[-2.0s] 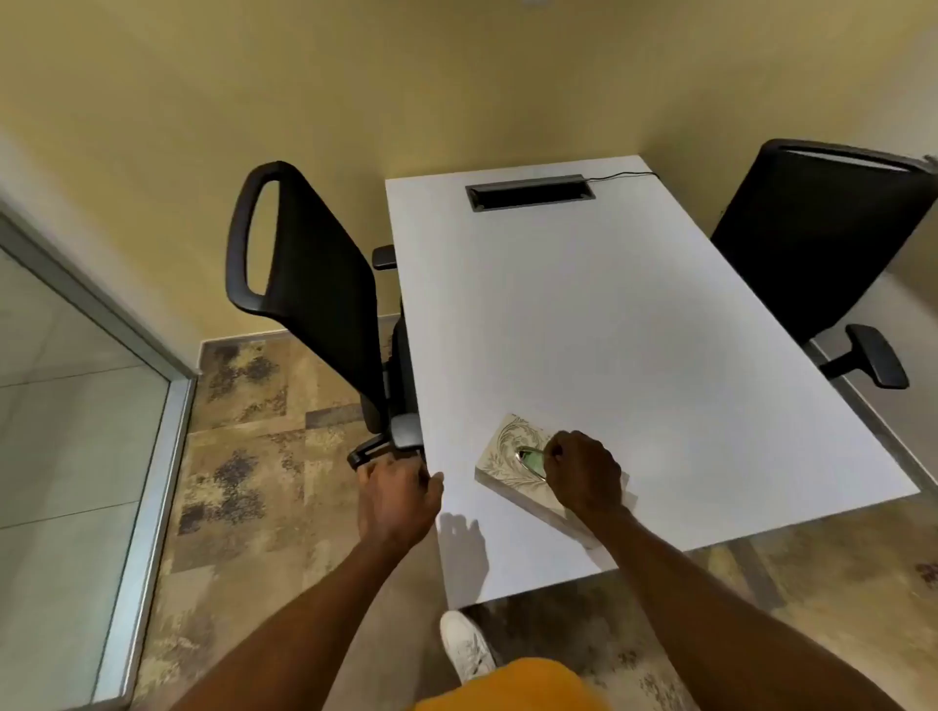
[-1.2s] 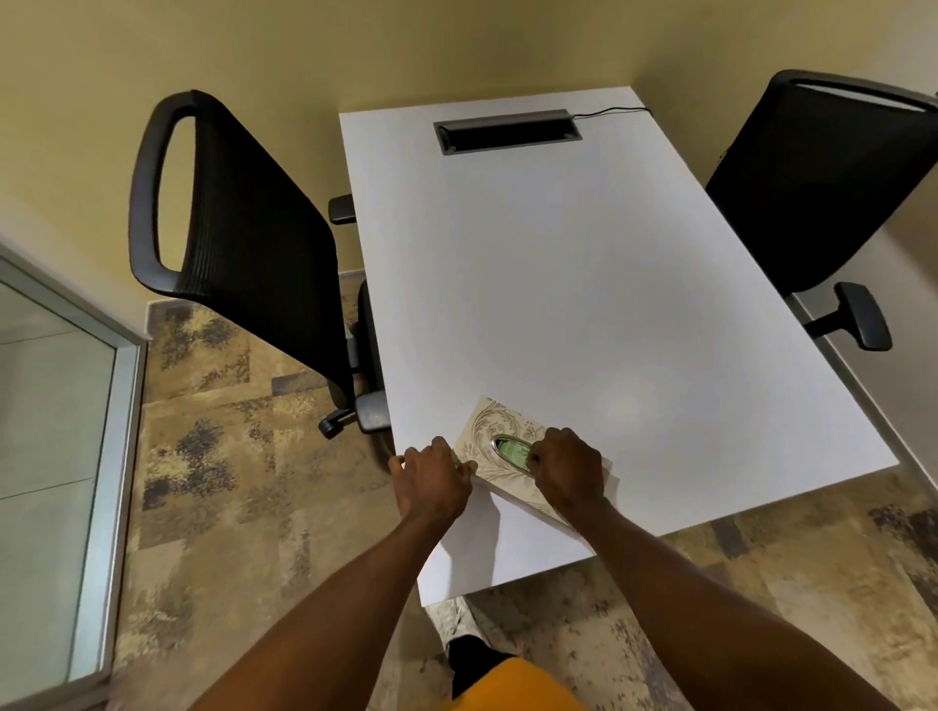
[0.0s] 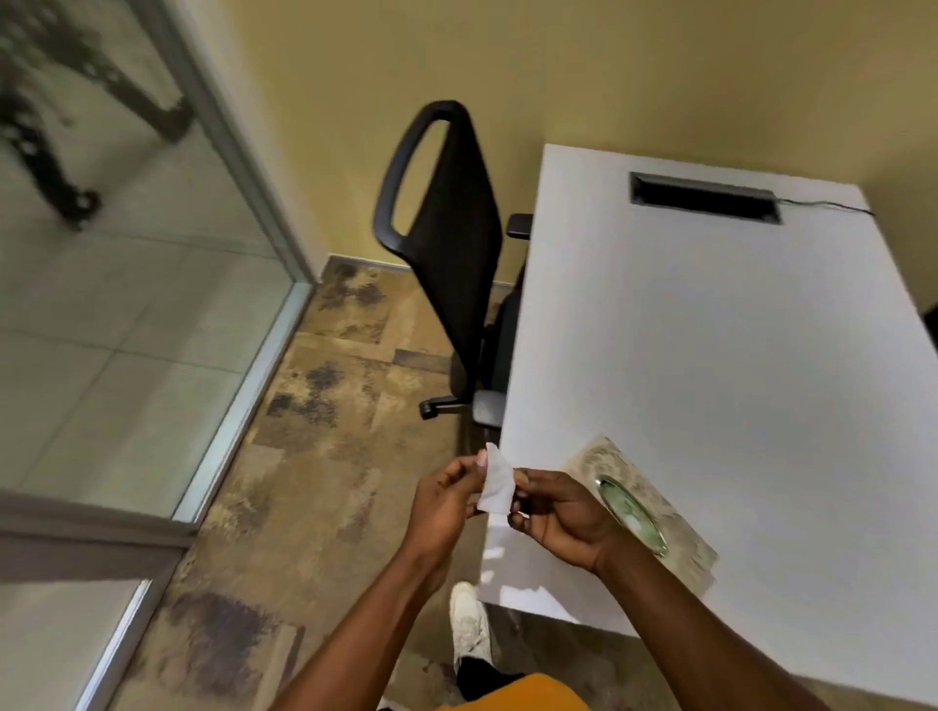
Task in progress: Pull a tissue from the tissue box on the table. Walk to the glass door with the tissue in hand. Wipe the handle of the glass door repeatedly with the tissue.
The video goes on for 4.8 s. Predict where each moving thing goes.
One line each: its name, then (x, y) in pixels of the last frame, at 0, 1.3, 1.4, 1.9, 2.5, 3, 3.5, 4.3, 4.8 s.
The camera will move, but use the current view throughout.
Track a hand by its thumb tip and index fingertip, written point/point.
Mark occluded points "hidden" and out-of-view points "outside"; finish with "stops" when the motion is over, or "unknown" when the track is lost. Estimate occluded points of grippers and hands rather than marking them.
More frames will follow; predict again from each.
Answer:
small white tissue: (497, 481) outside outside outside outside outside outside outside outside
left hand: (484, 464)/(500, 466) outside outside outside unknown
right hand: (507, 484)/(496, 483) outside outside outside outside outside outside outside outside

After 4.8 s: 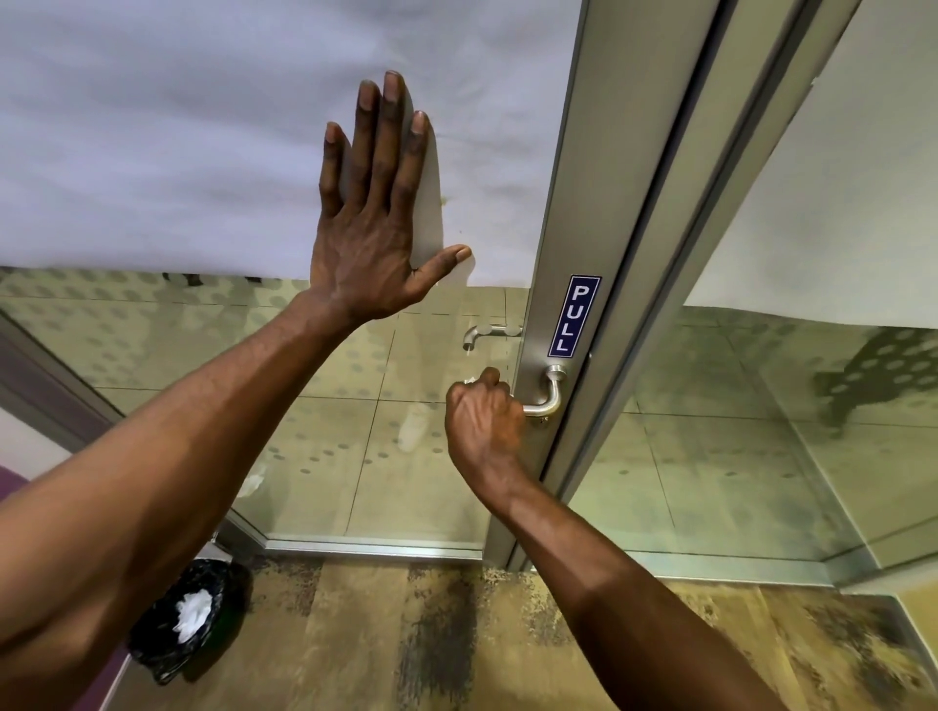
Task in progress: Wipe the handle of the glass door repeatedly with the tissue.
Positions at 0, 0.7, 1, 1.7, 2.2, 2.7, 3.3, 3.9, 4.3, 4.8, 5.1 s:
small white tissue: (494, 396) (449, 383) (463, 404) (501, 455) (489, 471) (492, 475) (489, 479) (510, 479) (574, 414) (549, 388) (546, 386)
left hand: (461, 233)/(390, 107) (467, 246)/(402, 114) (453, 305)/(421, 195) (478, 446)/(474, 451) (449, 466)/(472, 454) (472, 474)/(469, 455) (474, 465)/(476, 455) (504, 521)/(514, 505) (488, 398)/(478, 370) (455, 219)/(388, 118) (446, 217)/(384, 114)
right hand: (484, 407)/(468, 400) (462, 359)/(468, 384) (479, 375)/(452, 387) (533, 419)/(493, 422) (502, 468)/(497, 454) (531, 473)/(509, 456) (504, 480)/(511, 462) (519, 489)/(519, 473) (589, 412)/(589, 402) (576, 419)/(552, 391) (580, 412)/(549, 386)

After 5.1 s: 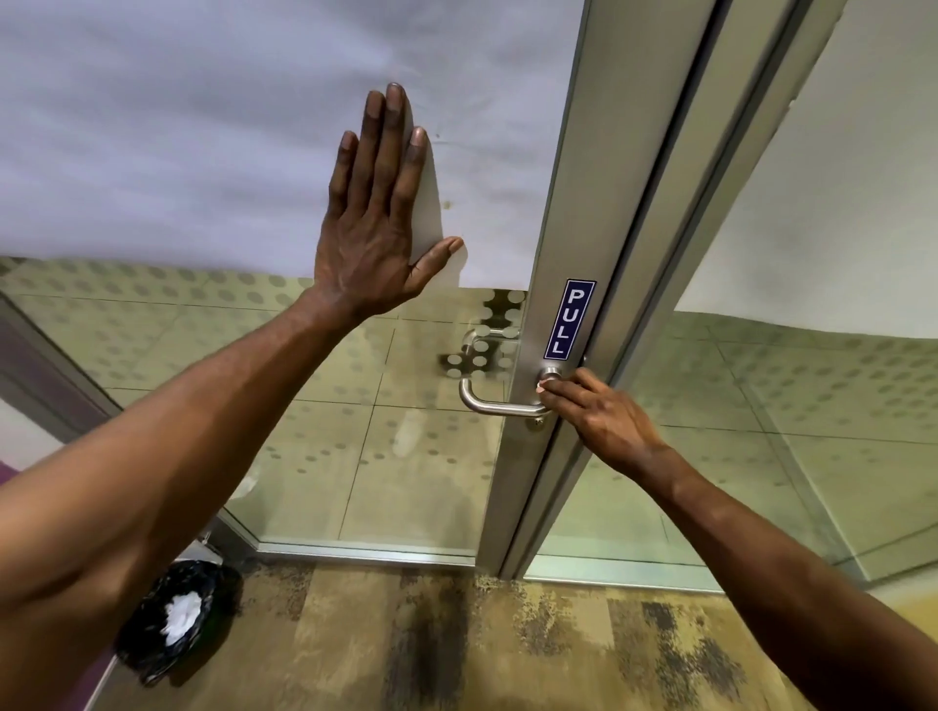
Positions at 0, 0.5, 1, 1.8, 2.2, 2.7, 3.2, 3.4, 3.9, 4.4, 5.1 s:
right hand: (573, 413)/(544, 386) (533, 425)/(522, 395) (507, 431)/(485, 391) (541, 420)/(534, 397) (493, 418)/(490, 404) (466, 391)/(451, 379) (483, 431)/(476, 431) (524, 426)/(525, 409) (565, 424)/(538, 392) (494, 429)/(494, 421) (462, 379)/(453, 387)

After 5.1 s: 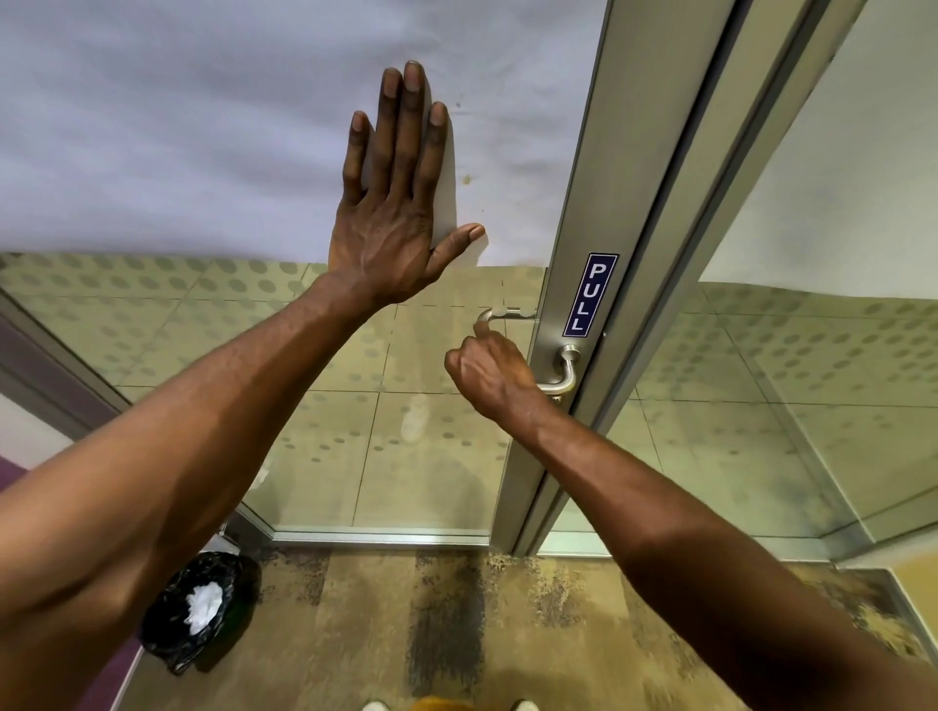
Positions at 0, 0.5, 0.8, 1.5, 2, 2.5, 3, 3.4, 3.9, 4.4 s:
small white tissue: hidden (484, 368) (550, 369) (572, 380) (539, 389) (489, 386) (503, 392) (558, 395) (564, 375) (492, 386)
right hand: (483, 361)/(473, 370) (497, 388)/(494, 385) (550, 399)/(545, 372) (568, 379)/(573, 377) (541, 401)/(544, 392) (483, 398)/(488, 381) (500, 404)/(506, 391) (553, 400)/(562, 390) (572, 394)/(566, 368) (518, 407)/(502, 373)

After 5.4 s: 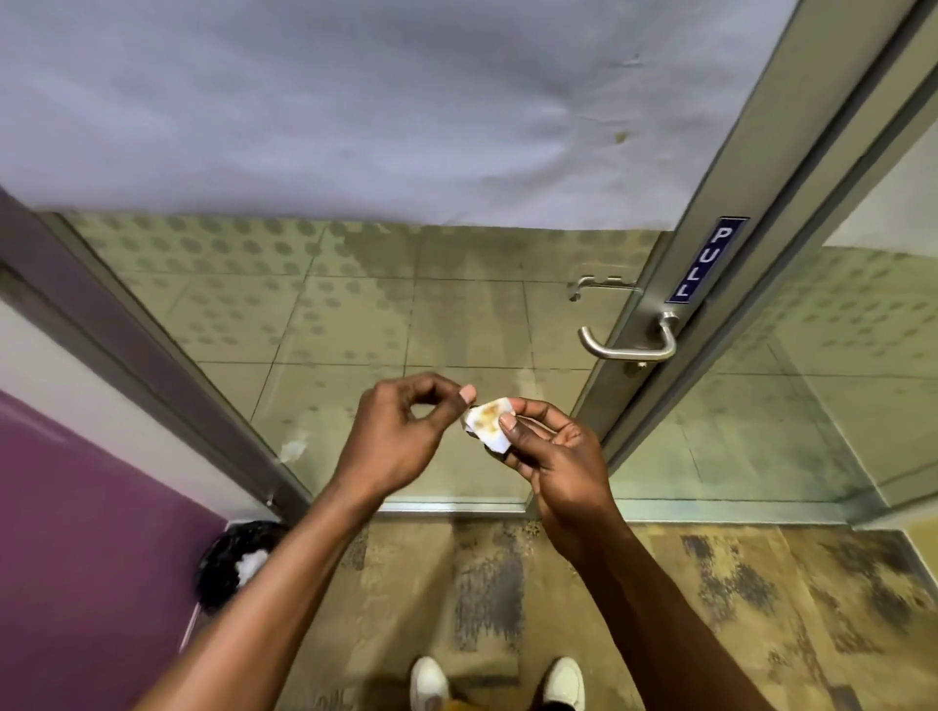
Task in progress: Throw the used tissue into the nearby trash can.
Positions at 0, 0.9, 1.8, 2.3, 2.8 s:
small white tissue: (490, 424) (346, 573) (152, 629) (166, 580) (209, 563)
left hand: (469, 388)/(468, 407) (319, 577)/(319, 578) outside (91, 683)/(90, 697) (168, 653)/(171, 665)
right hand: (504, 418)/(500, 405) (354, 570)/(350, 556) (143, 631)/(157, 620) (174, 573)/(181, 573) (215, 556)/(221, 551)

